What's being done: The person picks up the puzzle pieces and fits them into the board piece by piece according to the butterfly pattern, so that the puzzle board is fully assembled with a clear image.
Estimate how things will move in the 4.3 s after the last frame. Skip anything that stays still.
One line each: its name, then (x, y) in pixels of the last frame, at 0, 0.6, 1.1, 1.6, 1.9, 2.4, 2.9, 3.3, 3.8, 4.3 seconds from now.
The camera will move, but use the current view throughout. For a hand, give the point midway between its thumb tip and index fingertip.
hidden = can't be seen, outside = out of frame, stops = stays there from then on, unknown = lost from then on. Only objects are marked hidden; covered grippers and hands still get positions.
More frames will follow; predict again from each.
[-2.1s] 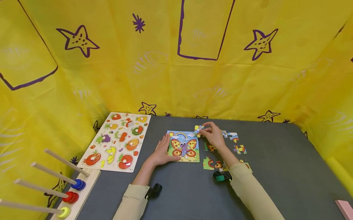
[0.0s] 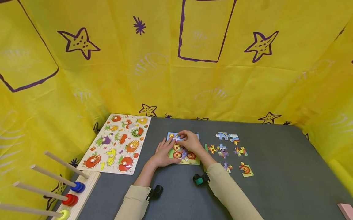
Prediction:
rainbow puzzle piece: (222, 136) (222, 136) (222, 136) (222, 135) (219, 134) (192, 135) (182, 138) stops
right hand: (175, 139) (191, 134) (222, 134) (224, 134) (222, 131) (196, 133) (185, 135) stops

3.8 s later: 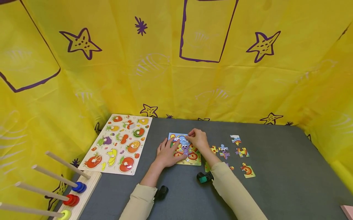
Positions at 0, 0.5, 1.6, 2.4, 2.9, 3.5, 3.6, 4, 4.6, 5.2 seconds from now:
cloud corner puzzle piece: (236, 139) (236, 139) (236, 139) (236, 139) (231, 137) (194, 139) stops
left hand: (180, 149) (180, 148) (185, 149) (186, 149) stops
right hand: (185, 138) (185, 137) (187, 139) (236, 138) (234, 135) (196, 136) (195, 137) (194, 137) (192, 140) (191, 142)

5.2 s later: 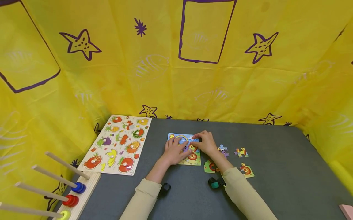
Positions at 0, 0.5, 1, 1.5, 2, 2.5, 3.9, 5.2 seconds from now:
wing and trees puzzle piece: (210, 150) (210, 150) (210, 150) (212, 149) (208, 147) (178, 146) (174, 147) (174, 146)
left hand: (188, 147) (184, 142) (180, 137) (172, 139) (168, 155) (168, 154) (170, 155) (173, 156)
right hand: (190, 142) (191, 142) (204, 141) (212, 149) (209, 146) (183, 146) (175, 145) (202, 147)

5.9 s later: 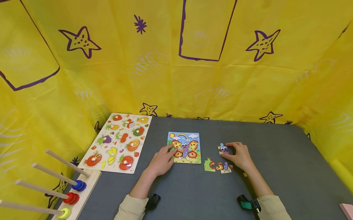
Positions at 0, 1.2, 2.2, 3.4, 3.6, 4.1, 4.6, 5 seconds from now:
butterfly face puzzle piece: (223, 149) (186, 149) stops
yellow spotted wing puzzle piece: (242, 151) (242, 151) (242, 151) (242, 151) (242, 151) (242, 151) (238, 150) (212, 148)
right hand: (223, 151) (189, 143) (184, 144) (199, 142) (214, 143) (243, 151) (241, 147) (216, 145)

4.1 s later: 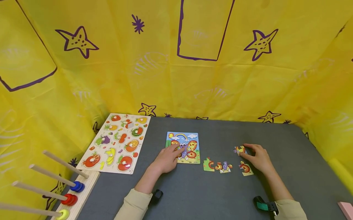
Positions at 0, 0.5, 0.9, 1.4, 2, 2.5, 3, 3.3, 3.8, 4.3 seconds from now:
yellow spotted wing puzzle piece: (240, 150) (237, 149) (211, 148) (191, 146) stops
left hand: (179, 154) (179, 153) (178, 153) (178, 153) (179, 153) (179, 153) (179, 153) (180, 153) (179, 152) (170, 160)
right hand: (242, 150) (240, 147) (215, 144) (194, 143) (193, 144) (193, 145) (192, 148) (192, 148) (199, 149) (208, 166)

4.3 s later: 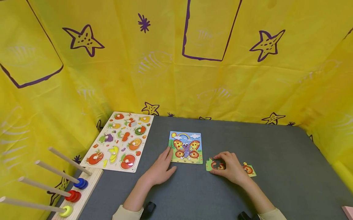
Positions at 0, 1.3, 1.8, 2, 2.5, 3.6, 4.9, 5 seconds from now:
green grass corner puzzle piece: (211, 165) (174, 154) stops
butterfly lower body puzzle piece: (227, 167) (227, 167) (227, 167) (227, 167) (227, 167) (227, 167) (212, 160) (204, 157)
left hand: (173, 160) (173, 166) (172, 167) unknown
right hand: (211, 167) (179, 151) (175, 152) (175, 152) (175, 151) (186, 150) (215, 159) (207, 155)

